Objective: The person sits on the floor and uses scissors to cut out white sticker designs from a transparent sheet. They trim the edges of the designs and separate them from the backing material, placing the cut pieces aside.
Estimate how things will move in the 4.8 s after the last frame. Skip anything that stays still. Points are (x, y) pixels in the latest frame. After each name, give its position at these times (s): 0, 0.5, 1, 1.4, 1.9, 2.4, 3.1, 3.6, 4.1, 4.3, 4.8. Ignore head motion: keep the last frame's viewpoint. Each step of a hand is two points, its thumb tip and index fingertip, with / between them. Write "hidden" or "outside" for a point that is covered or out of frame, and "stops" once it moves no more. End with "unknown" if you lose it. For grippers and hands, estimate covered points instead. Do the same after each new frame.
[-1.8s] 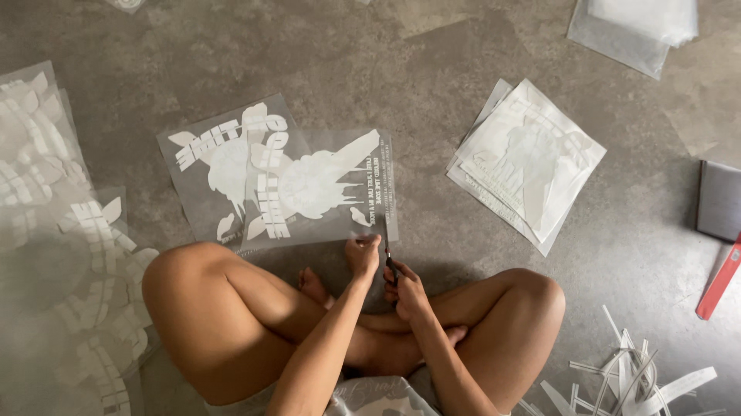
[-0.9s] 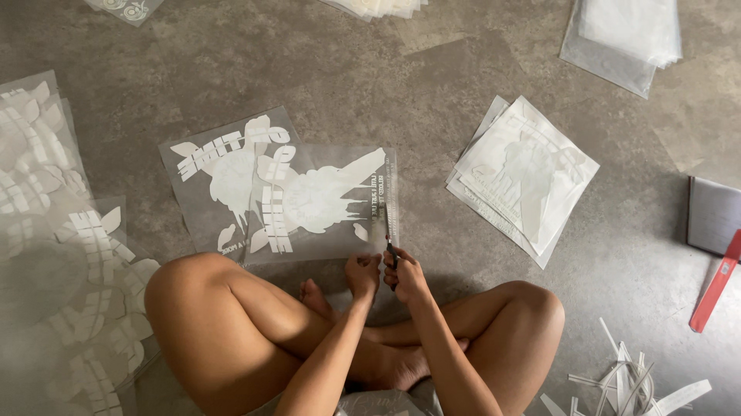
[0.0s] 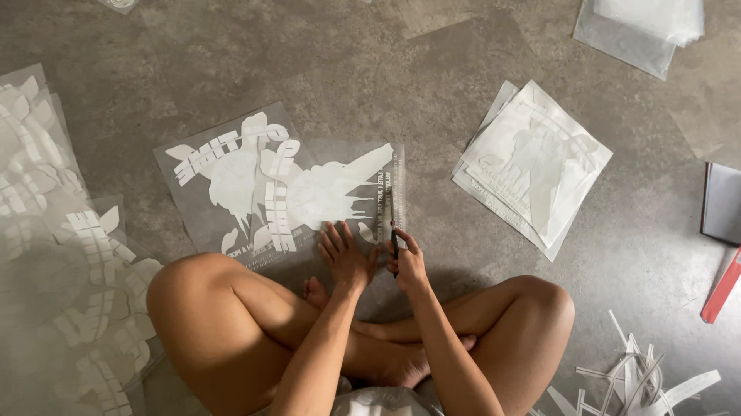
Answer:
black-handled scissors: (393, 226) (393, 215) (392, 202) (393, 193) (394, 184) (404, 163) (496, 211) (585, 313) outside (657, 354) (452, 227)
clear sheet with one white design: (331, 199) (331, 197) (331, 198) (331, 200) (331, 200) (334, 200) (333, 199) (350, 190) (349, 190) (352, 193) (397, 191)
clear offcut strip: hidden hidden hidden hidden hidden (400, 228) (461, 209) (538, 307) (617, 409) hidden hidden
left hand: (381, 249)/(342, 225) (382, 251)/(342, 226) (381, 254)/(342, 226) (382, 254)/(342, 227) (383, 255)/(343, 228) (383, 256)/(344, 229) (376, 259)/(346, 227) (363, 247)/(325, 231) (343, 248)/(311, 222) (334, 250)/(291, 233) (425, 219)/(417, 201)
right hand: (389, 245)/(395, 230) (390, 232)/(395, 218) (388, 217)/(394, 206) (389, 212)/(395, 198) (388, 200)/(394, 188) (398, 174)/(407, 165) (489, 219)/(500, 212) unknown

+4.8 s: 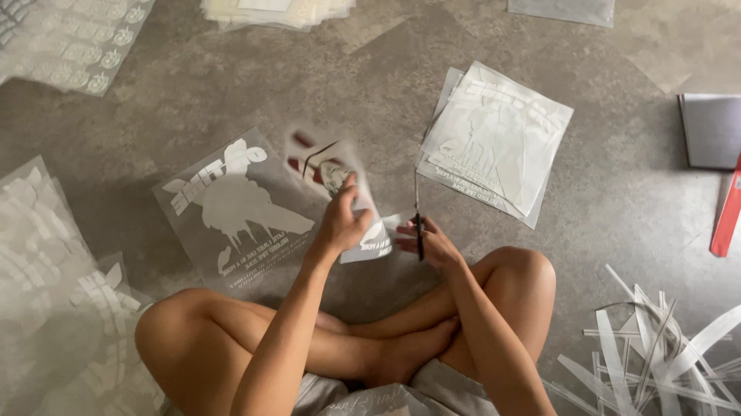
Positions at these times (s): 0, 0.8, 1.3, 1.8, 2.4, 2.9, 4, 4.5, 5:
black-handled scissors: (418, 217) (617, 161) (566, 158) (515, 203) (408, 253) (375, 280) (375, 271) stops
clear sheet with one white design: (342, 194) (538, 116) (500, 145) stops
clear sheet with one white design: (237, 214) (237, 214) (237, 214) (233, 207) (296, 197) (296, 197) (291, 206) (298, 200) (300, 199)
left hand: (366, 213)/(359, 199) (496, 111)/(496, 109) (436, 142)/(431, 131) (261, 227)/(224, 231) (325, 246)/(283, 227) (354, 226)/(322, 212) (357, 241)/(318, 226) stops
right hand: (408, 223)/(411, 220) (576, 160)/(593, 159) (554, 173)/(568, 169) (503, 224)/(490, 210) (408, 270)/(404, 254) (375, 288)/(372, 289) (372, 284)/(374, 278) stops

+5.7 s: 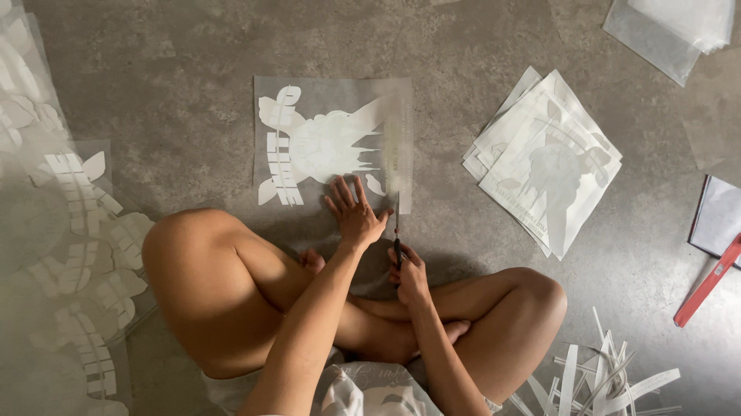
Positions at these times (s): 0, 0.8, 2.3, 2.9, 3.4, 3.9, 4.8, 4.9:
black-handled scissors: (397, 237) (399, 221) (404, 166) (401, 148) (401, 139) (401, 132) (415, 127) (410, 145)
clear offcut strip: hidden hidden hidden hidden hidden hidden (413, 175) (408, 191)
right hand: (389, 249)/(391, 243) (393, 232)/(399, 222) (400, 177)/(404, 169) (395, 160)/(399, 154) (394, 150)/(397, 144) (394, 142)/(396, 137) (410, 142)/(422, 125) (414, 163)/(422, 145)

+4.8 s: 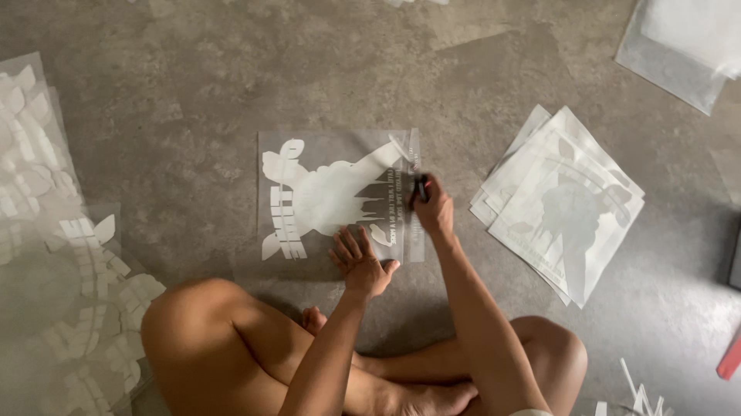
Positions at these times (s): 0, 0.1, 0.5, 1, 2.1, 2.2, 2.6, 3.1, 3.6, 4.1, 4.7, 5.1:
black-handled scissors: (417, 177) (413, 195) (633, 330) outside (583, 299) (578, 298) (584, 284) (564, 243) (581, 253) (596, 240) (584, 249) (336, 184)
clear sheet with one white design: (335, 195) (334, 198) (349, 212) (493, 185) (629, 235) (626, 230) (672, 241) (613, 260) (607, 262) (619, 236) (523, 236) (523, 236)
clear offcut strip: (417, 225) (413, 242) (570, 315) hidden hidden hidden hidden hidden hidden hidden hidden hidden
left hand: (396, 264)/(359, 231) (395, 264)/(358, 230) (383, 251)/(373, 237) (480, 190)/(504, 192) (501, 210)/(501, 212) (500, 210)/(502, 211) (476, 225)/(500, 205) (182, 224)/(172, 212) (132, 361)/(107, 357) (122, 332)/(110, 326) (98, 316)/(41, 323) (60, 328)/outside
right hand: (412, 193)/(424, 175) (418, 213)/(425, 195) (616, 337)/(647, 330) outside (568, 316)/(595, 305) (562, 319)/(590, 304) (572, 302)/(594, 288) (539, 263)/(567, 255) (561, 266)/(580, 268) (572, 249)/(593, 253) (567, 265)/(573, 261) (340, 218)/(347, 195)

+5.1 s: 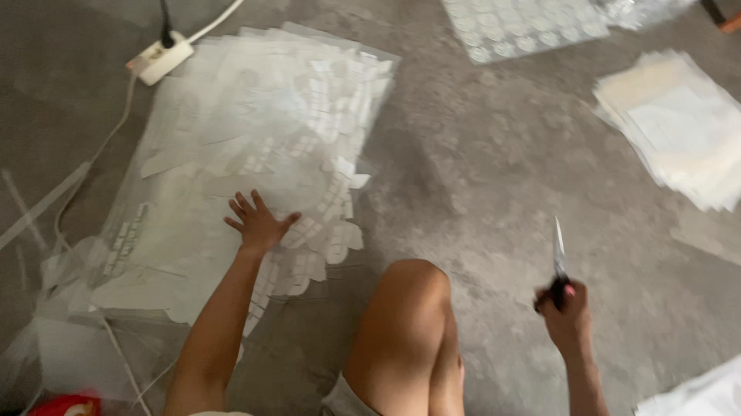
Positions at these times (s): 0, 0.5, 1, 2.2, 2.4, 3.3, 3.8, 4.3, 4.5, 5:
black-handled scissors: (560, 274) (373, 210) (363, 209) (595, 281) (614, 351) outside outside outside outside outside
clear sheet with two white designs: hidden hidden hidden (478, 208) (513, 247) (576, 282) (553, 272) (599, 280) (594, 289) (531, 245)
left hand: (302, 214)/(249, 192) (291, 221)/(255, 199) (319, 230)/(294, 203) (435, 248)/(444, 224) (447, 269)/(456, 249) (563, 389)/(549, 346) (540, 393)/(535, 349) (514, 336)/(518, 307) (526, 358)/(518, 323) (536, 390)/(544, 348)
right hand: (544, 300)/(559, 287) (351, 211)/(368, 214) (347, 225)/(364, 224) (563, 272)/(579, 285) (583, 333)/(590, 346) outside outside outside outside outside

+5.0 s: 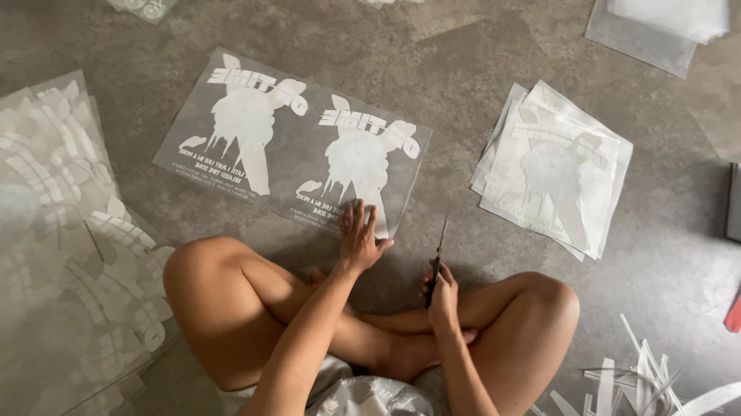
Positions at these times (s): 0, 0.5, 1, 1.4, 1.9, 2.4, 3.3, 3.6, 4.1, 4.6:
black-handled scissors: (438, 259) (430, 241) (432, 229) (424, 263) (423, 262) (422, 263) (422, 266) (421, 266) (422, 263) (423, 255)
clear sheet with two white designs: (295, 144) (304, 149) (299, 149) (306, 145) (310, 149) (311, 150) (311, 153) stops
left hand: (392, 242)/(374, 209) (401, 243)/(391, 236) (396, 227)/(394, 232) (415, 225)/(408, 224) (417, 228)/(408, 229) (421, 231)/(415, 232) (421, 235)/(417, 238) (419, 235)/(415, 240) (418, 237)/(414, 241) (417, 243)/(412, 245)
right hand: (424, 271)/(428, 264) (415, 249)/(419, 245) (420, 237)/(422, 232) (425, 266)/(415, 266) (419, 267)/(412, 268) (417, 272)/(412, 269) (416, 273)/(411, 270) (416, 273)/(412, 269) (417, 272)/(414, 267) (419, 267)/(413, 265)

